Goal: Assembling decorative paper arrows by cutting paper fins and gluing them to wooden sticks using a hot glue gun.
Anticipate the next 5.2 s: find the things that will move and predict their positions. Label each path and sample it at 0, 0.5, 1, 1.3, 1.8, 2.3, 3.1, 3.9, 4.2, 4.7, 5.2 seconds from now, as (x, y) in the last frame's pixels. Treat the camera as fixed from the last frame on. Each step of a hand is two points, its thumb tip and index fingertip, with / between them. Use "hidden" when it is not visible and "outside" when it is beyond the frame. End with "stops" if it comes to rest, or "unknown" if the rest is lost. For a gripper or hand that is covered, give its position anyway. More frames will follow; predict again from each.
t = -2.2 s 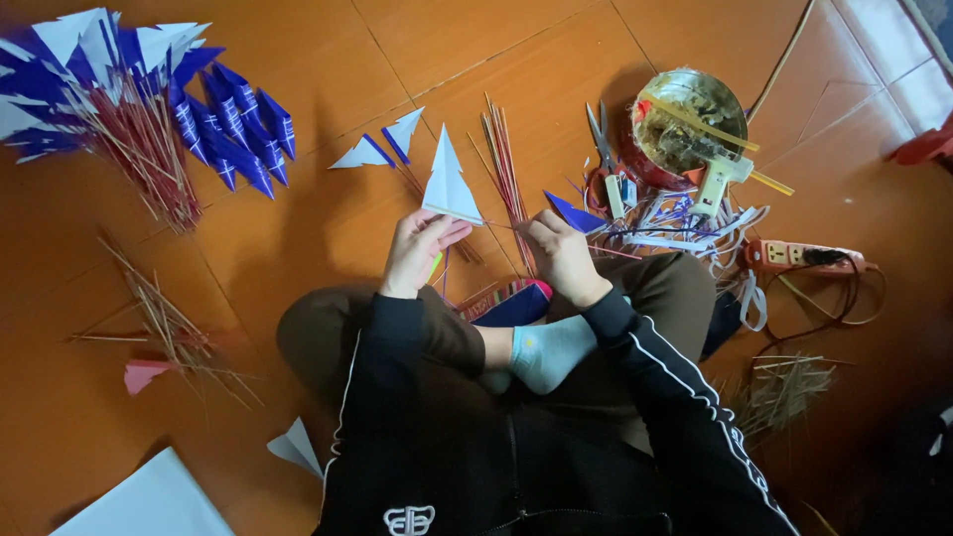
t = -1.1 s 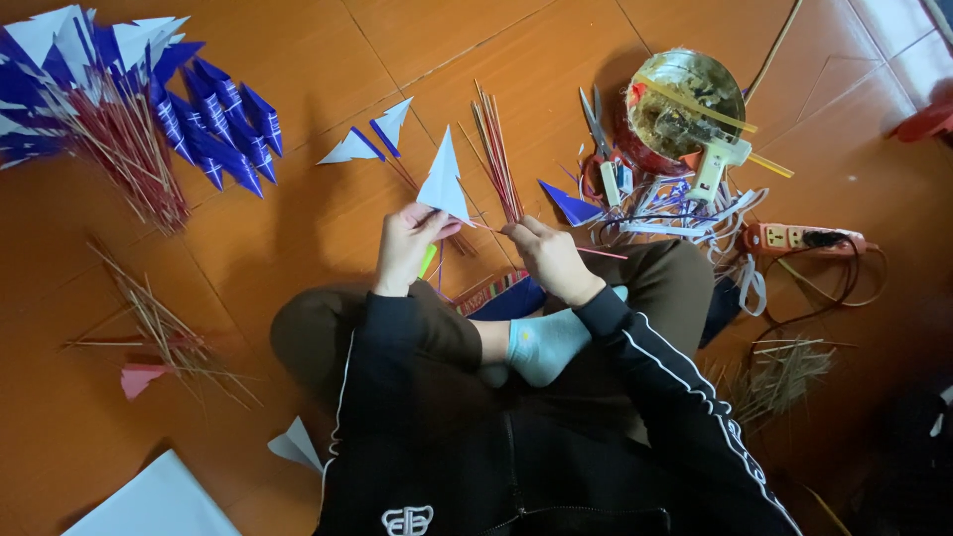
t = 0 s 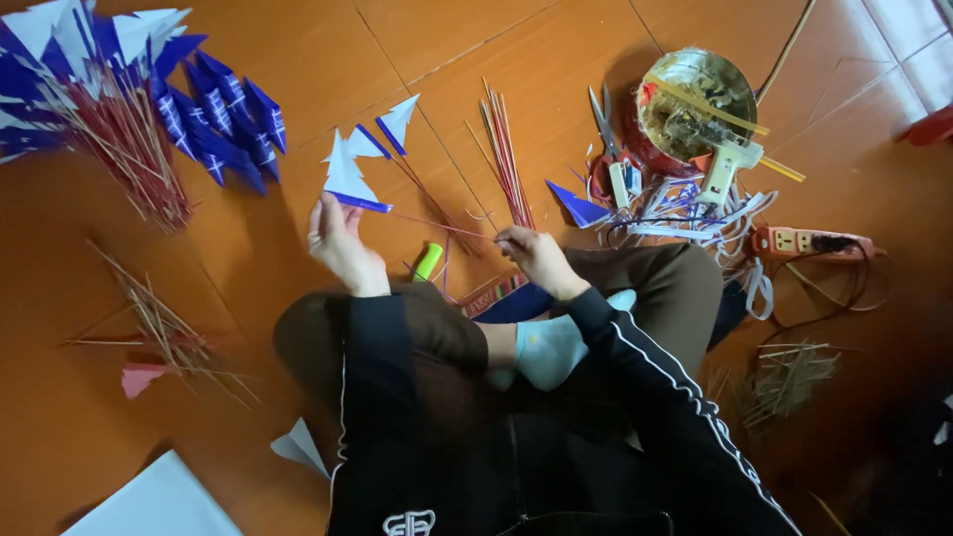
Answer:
white and blue paper fin: (347, 179) (337, 146) stops
thin red wooden stick: (435, 223) (439, 189) (439, 189) (439, 189) (439, 189) (439, 189) hidden hidden hidden hidden hidden
white and blue paper fin: (576, 205) (576, 205) (567, 193) (576, 191) (522, 248) (500, 223) (421, 207) (426, 211) (433, 213) (424, 214) (423, 209)
white hot glue gun: (722, 153) (722, 153) (722, 153) (722, 153) (722, 153) (716, 137) (606, 189) (495, 252) (496, 254) (511, 244) (596, 191)
left hand: (331, 187)/(333, 184) (361, 189)/(340, 173) (405, 193)/(407, 181) (422, 204)/(424, 192) (492, 264)/(497, 250) (473, 233)/(473, 233) (416, 203)/(418, 195) (434, 216)/(441, 200) (439, 219)/(446, 203) (435, 212)/(440, 199) (423, 210)/(429, 198)
right hand: (495, 244)/(494, 241) (503, 224)/(496, 207) (569, 211)/(577, 213) (571, 197)/(581, 202) (504, 253)/(512, 252) (708, 165)/(727, 165) (570, 243)/(579, 221) (481, 283)/(491, 269) (481, 287)/(490, 270) (496, 286)/(504, 266) (571, 235)/(581, 230)

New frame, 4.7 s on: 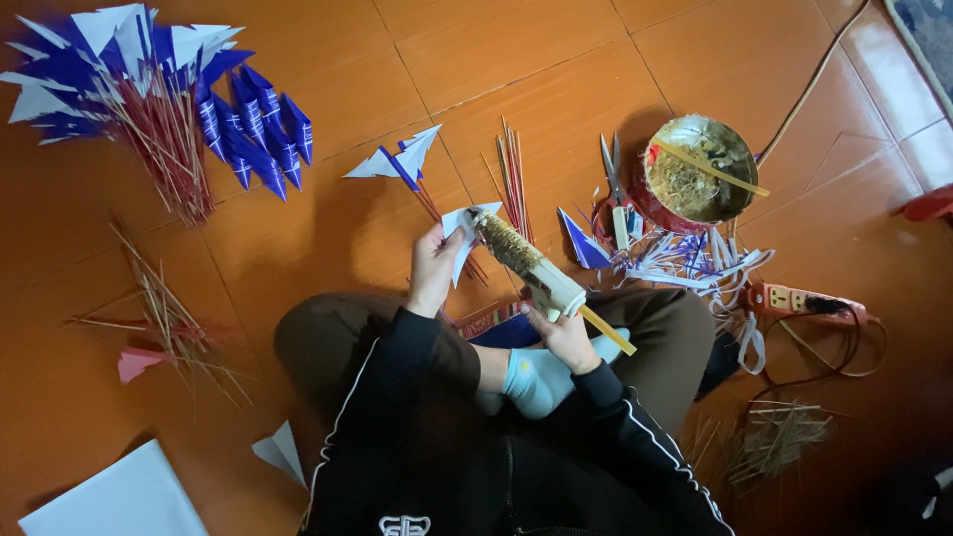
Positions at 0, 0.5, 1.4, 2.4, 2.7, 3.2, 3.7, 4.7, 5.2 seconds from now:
white and blue paper fin: (465, 229) (457, 226) (448, 232) (455, 230) (466, 235) (474, 241) (473, 241) (483, 283) (488, 284)
thin red wooden stick: hidden hidden hidden (537, 203) (589, 241) (605, 252) (590, 255) (577, 262) (587, 271)
white hot glue gun: (535, 268) (615, 228) (728, 207) stops
left hand: (464, 233)/(470, 222) (455, 230)/(460, 220) (456, 229)/(457, 221) (452, 225)/(458, 220) (462, 227)/(470, 225) (474, 234)/(481, 239) (473, 235)/(481, 238) (498, 263)/(496, 258) (501, 266)/(499, 251)
right hand: (516, 307)/(524, 289) (588, 267)/(598, 263) (513, 225)/(512, 220) (543, 214)/(537, 200) (544, 234)/(539, 238) (541, 240)/(543, 248) (542, 245)/(546, 257) (534, 259)/(525, 261) (512, 267)/(517, 270)

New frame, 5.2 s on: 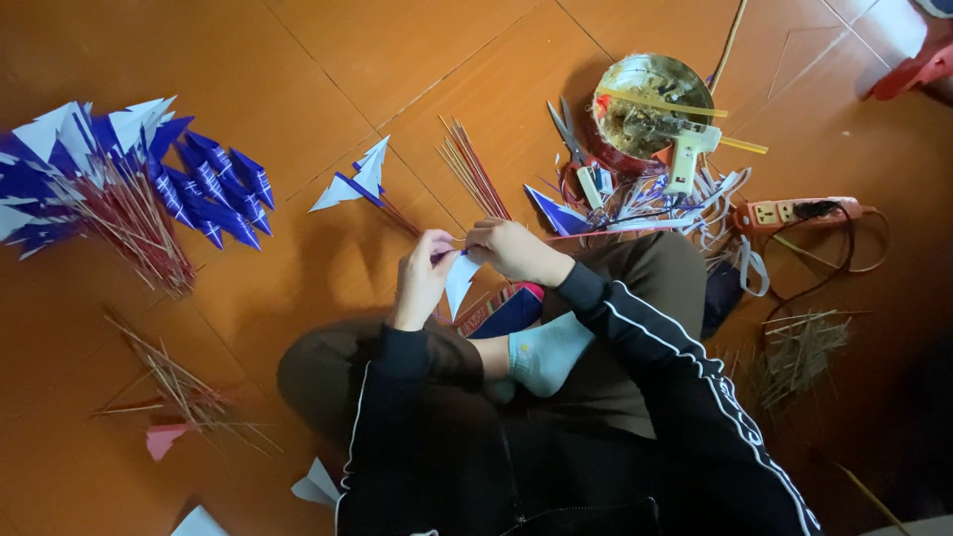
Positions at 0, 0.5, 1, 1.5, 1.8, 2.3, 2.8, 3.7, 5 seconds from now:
white and blue paper fin: (459, 274) (417, 265) (332, 185) stops
thin red wooden stick: (539, 240) (497, 222) (414, 211) (414, 211) (414, 211) (414, 211) (414, 211) hidden hidden
white and blue paper fin: (555, 213) (555, 213) (555, 213) (545, 201) (508, 203) (492, 263) (469, 243) (379, 247) (363, 258)
white hot glue gun: (683, 137) (683, 137) (683, 137) (683, 137) (683, 137) (683, 137) (678, 135) (507, 264) (527, 241)
left hand: (460, 255)/(453, 240) (400, 246)/(404, 228) (376, 232)/(374, 214) (403, 236)/(406, 226) (451, 247)/(452, 229) (477, 272)/(478, 263) (451, 249)/(453, 245) (428, 234)/(432, 223) (429, 235)/(439, 229)
right hand: (471, 252)/(476, 254) (530, 219)/(527, 220) (507, 226)/(504, 220) (567, 216)/(567, 222) (535, 214)/(530, 221) (521, 246)/(518, 232) (690, 152)/(693, 162) (503, 291)/(510, 272) (510, 280)/(518, 270)

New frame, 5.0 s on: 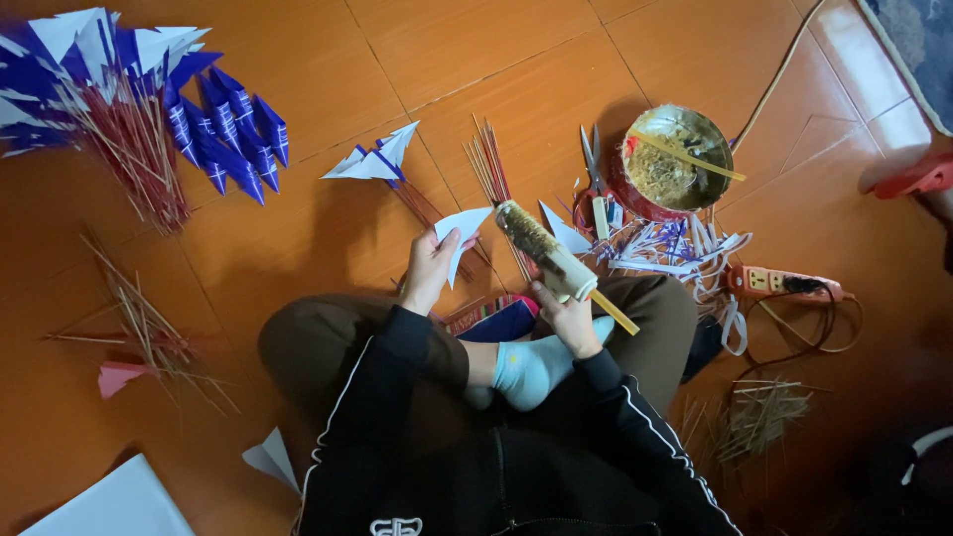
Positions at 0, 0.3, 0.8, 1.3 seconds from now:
white hot glue gun: (551, 256) (526, 277) (515, 281) (545, 260)
right hand: (528, 290)/(536, 282) (519, 305)/(531, 290) (502, 307)/(516, 301) (555, 258)/(552, 267)

